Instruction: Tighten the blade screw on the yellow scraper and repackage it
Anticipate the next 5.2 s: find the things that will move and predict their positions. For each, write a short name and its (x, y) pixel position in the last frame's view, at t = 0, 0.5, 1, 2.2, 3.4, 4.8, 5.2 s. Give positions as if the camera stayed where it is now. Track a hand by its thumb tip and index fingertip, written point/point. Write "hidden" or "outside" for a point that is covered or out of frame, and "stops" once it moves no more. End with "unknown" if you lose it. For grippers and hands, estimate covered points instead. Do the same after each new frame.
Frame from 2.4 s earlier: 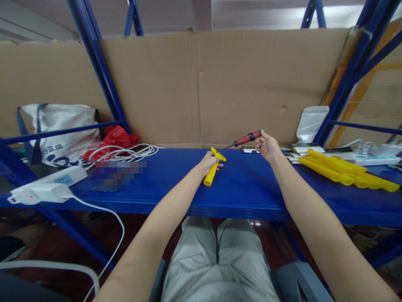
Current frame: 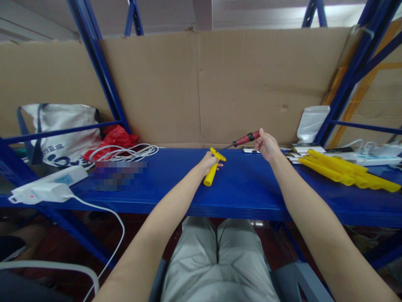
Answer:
red and black screwdriver: (240, 141) (241, 144) (239, 141) (246, 147) (255, 159) stops
right hand: (257, 124)/(262, 136) (256, 126)/(258, 135) (254, 125)/(258, 135) (261, 131)/(266, 136) (268, 150)/(270, 151) (251, 154)/(251, 153) (244, 153)/(244, 149)

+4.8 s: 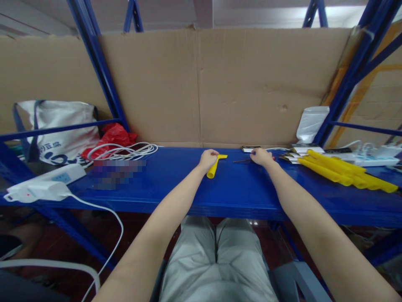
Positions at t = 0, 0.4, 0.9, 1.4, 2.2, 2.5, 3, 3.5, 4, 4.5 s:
yellow scraper: (214, 165) (215, 165) (215, 165) (215, 166) (215, 165) (215, 166) (215, 165) (214, 165) (207, 158) (197, 153)
black and white packaging card: (252, 149) (252, 149) (252, 149) (251, 154) (242, 156) (242, 155) (240, 145) (242, 140) (240, 140) (230, 140)
left hand: (215, 158)/(220, 154) (215, 157)/(220, 154) (215, 158)/(221, 154) (216, 157)/(221, 154) (215, 157)/(221, 153) (216, 157)/(221, 153) (215, 159)/(216, 156) (218, 165)/(216, 164) (211, 157)/(211, 155) (195, 148)/(196, 146)
right hand: (251, 154)/(251, 153) (243, 153)/(244, 149) (238, 152)/(242, 150) (240, 154)/(245, 152) (243, 157)/(246, 156) (245, 156)/(249, 153) (240, 148)/(248, 144) (241, 143)/(246, 139) (242, 143)/(244, 141) (235, 137)/(236, 140)

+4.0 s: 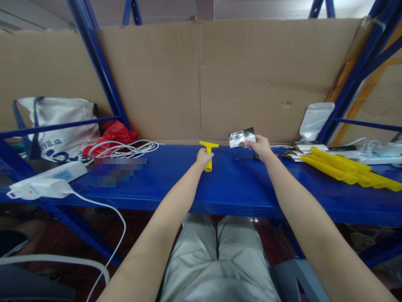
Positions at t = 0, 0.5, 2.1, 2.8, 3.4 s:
yellow scraper: (209, 156) (198, 151) (224, 156) (230, 158) (227, 160)
black and white packaging card: (242, 138) (232, 137) (217, 144) (220, 141) (214, 148)
left hand: (213, 154)/(213, 153) (196, 146)/(197, 144) (216, 140)/(219, 139) (218, 139)/(216, 139) (205, 147)/(200, 141)
right hand: (243, 140)/(246, 139) (237, 134)/(238, 137) (223, 138)/(223, 142) (228, 139)/(229, 141) (219, 158)/(216, 145)

